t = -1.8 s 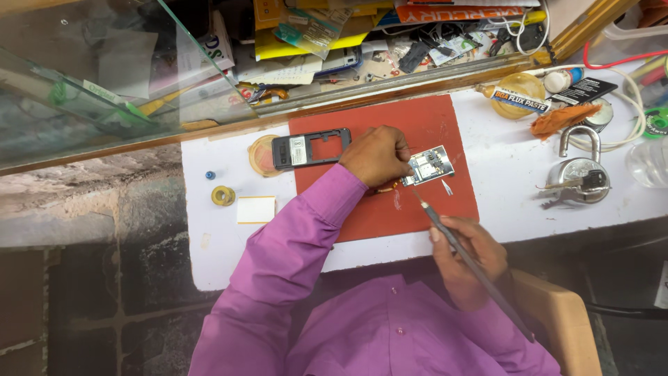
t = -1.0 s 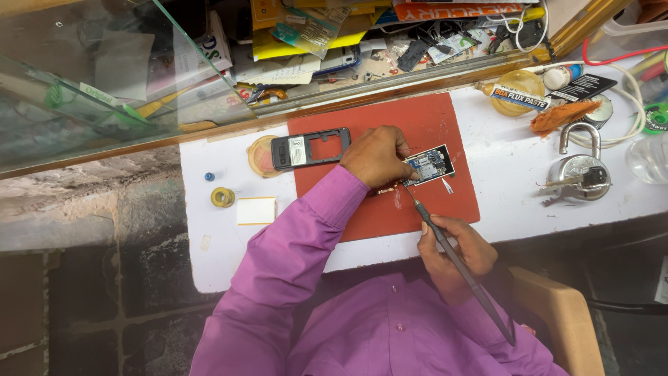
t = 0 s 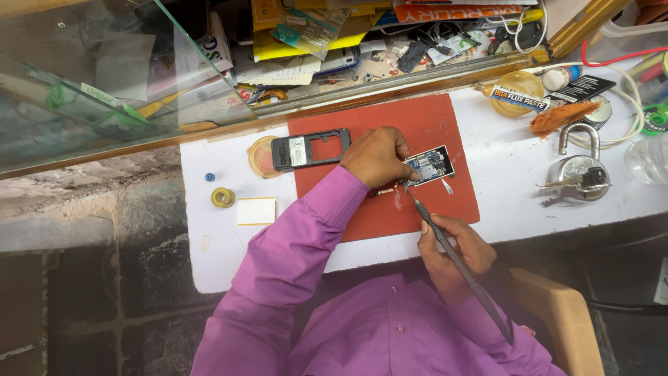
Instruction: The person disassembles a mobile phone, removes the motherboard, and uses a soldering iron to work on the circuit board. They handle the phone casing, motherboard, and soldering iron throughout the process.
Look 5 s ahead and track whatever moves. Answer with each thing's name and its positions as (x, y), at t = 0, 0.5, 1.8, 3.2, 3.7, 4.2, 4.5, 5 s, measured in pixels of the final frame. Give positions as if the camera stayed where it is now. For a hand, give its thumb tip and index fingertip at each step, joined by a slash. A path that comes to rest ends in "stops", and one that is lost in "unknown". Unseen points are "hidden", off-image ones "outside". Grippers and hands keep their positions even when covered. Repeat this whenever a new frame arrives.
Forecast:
grey soldering iron: (454, 257) (453, 257) (465, 187) (447, 219) (517, 214) (506, 229) (483, 239) (477, 232)
phone motherboard with wires: (428, 166) (428, 166) (420, 170) (406, 189) (416, 185) (395, 173) stops
left hand: (414, 181)/(400, 163) (414, 181)/(400, 163) (368, 174)/(363, 173) (404, 183)/(385, 166) (435, 203)/(407, 164) (394, 191)/(379, 171) (390, 185)/(379, 160) (390, 184)/(380, 160)
right hand: (425, 224)/(434, 216) (423, 223)/(435, 215) (441, 179)/(440, 151) (424, 195)/(434, 183) (494, 189)/(491, 175) (467, 208)/(474, 194) (448, 209)/(455, 200) (443, 204)/(449, 197)

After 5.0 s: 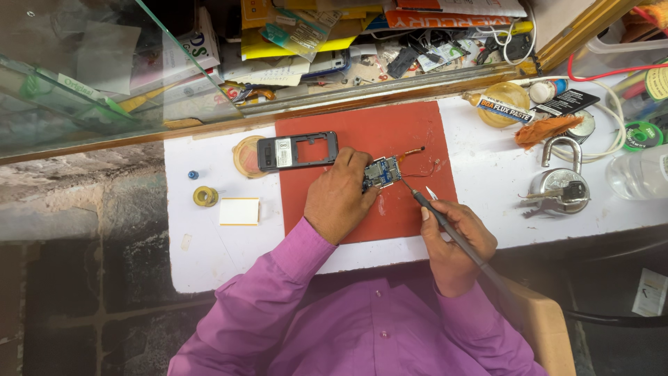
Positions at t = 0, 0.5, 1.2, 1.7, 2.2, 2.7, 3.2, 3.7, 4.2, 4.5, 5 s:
grey soldering iron: (459, 240) (460, 239) (460, 239) (467, 241) (497, 245) (499, 232) (498, 232) (493, 229) (474, 229) (402, 202) (401, 199)
left hand: (376, 189)/(367, 164) (376, 189)/(368, 164) (377, 188)/(368, 165) (378, 189)/(368, 165) (377, 188)/(370, 163) (379, 188)/(368, 174) (379, 201)/(366, 166) (360, 207)/(350, 193) (267, 154)/(275, 133) (264, 153)/(278, 138) (305, 178)/(288, 134)
right hand: (427, 211)/(434, 204) (427, 209)/(434, 202) (427, 209)/(434, 202) (438, 211)/(444, 204) (470, 212)/(482, 207) (472, 201)/(482, 191) (470, 201)/(481, 192) (471, 203)/(481, 194) (447, 199)/(446, 188) (380, 195)/(381, 176) (373, 197)/(375, 173)

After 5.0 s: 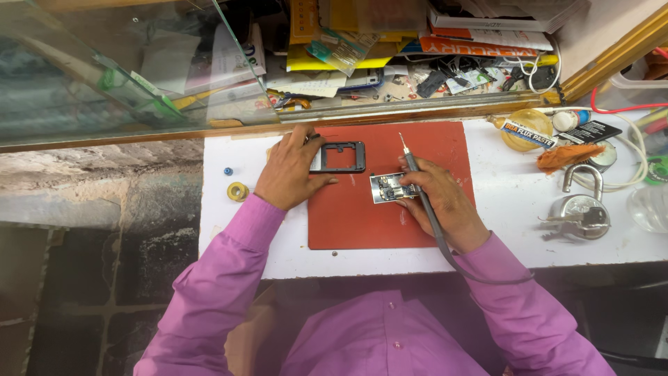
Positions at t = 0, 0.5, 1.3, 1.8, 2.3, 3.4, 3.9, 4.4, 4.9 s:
grey soldering iron: (427, 206) (442, 207) (446, 204) (467, 201) (492, 210) (491, 217) (491, 218) stops
black phone casing: (328, 157) (323, 156) (330, 152) (339, 148) (352, 150) (345, 179) (352, 209) (359, 208) (371, 220)
left hand: (334, 181)/(323, 139) (318, 168)/(324, 153) (298, 141)/(341, 154) (312, 139)/(343, 154) (326, 142)/(357, 153) (322, 177)/(353, 177) (334, 205)/(361, 211) (336, 201)/(363, 209) (344, 213)/(377, 213)
right hand: (399, 203)/(404, 179) (407, 202)/(421, 180) (413, 198)/(427, 179) (435, 187)/(449, 175) (455, 195)/(479, 184) (455, 200)/(476, 193) (453, 200)/(476, 194) stops

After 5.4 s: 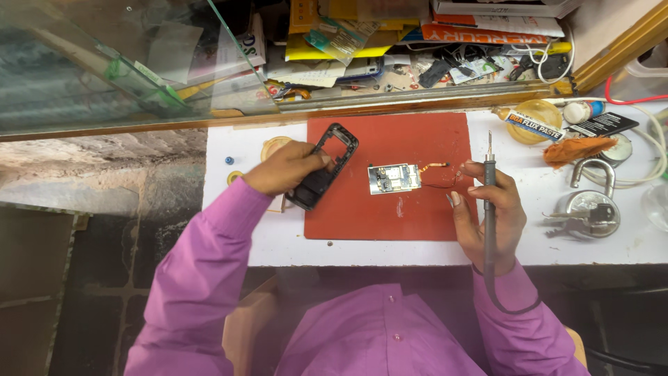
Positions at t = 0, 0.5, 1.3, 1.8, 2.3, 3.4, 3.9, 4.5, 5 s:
grey soldering iron: (490, 214) (491, 213) (487, 211) (514, 170) (503, 146) (500, 145) stops
phone motherboard with wires: (394, 179) (394, 179) (407, 176) (427, 135) (419, 137) (424, 138) stops
black phone casing: (323, 166) (335, 149) (324, 153) stops
left hand: (329, 160)/(330, 173) (357, 152)/(346, 129) (408, 187)/(406, 165) (424, 127)/(413, 113) (418, 130)/(405, 117) (423, 131)/(413, 117) (424, 132)/(414, 118) (425, 133)/(413, 118) (420, 129)/(416, 117)
right hand: (454, 193)/(472, 188) (458, 195)/(476, 187) (456, 193)/(472, 184) (469, 142)/(505, 124) (446, 114)/(476, 101) (451, 119)/(481, 105) stops

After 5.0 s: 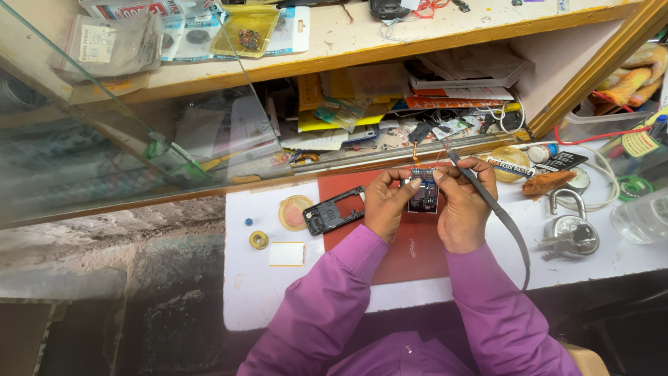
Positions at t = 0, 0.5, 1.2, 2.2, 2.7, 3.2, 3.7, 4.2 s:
phone motherboard with wires: (423, 191) (421, 194) (424, 196) (427, 196) (426, 197) (431, 199) stops

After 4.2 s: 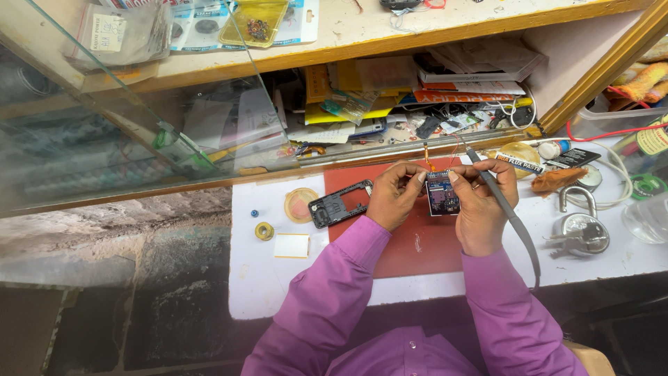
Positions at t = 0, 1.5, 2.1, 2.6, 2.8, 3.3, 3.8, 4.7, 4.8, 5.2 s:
grey soldering iron: (497, 193) (592, 140) (549, 138) (534, 140) (532, 142) (529, 142) stops
phone motherboard with wires: (443, 193) (497, 118) (482, 126) (474, 126) stops
left hand: (423, 175)/(426, 174) (487, 92)/(491, 84) (472, 109)/(472, 105) (458, 107)/(459, 108) stops
right hand: (454, 177)/(477, 165) (535, 99)/(590, 87) (506, 110)/(546, 106) (492, 109)/(528, 104) (491, 109)/(526, 106) stops

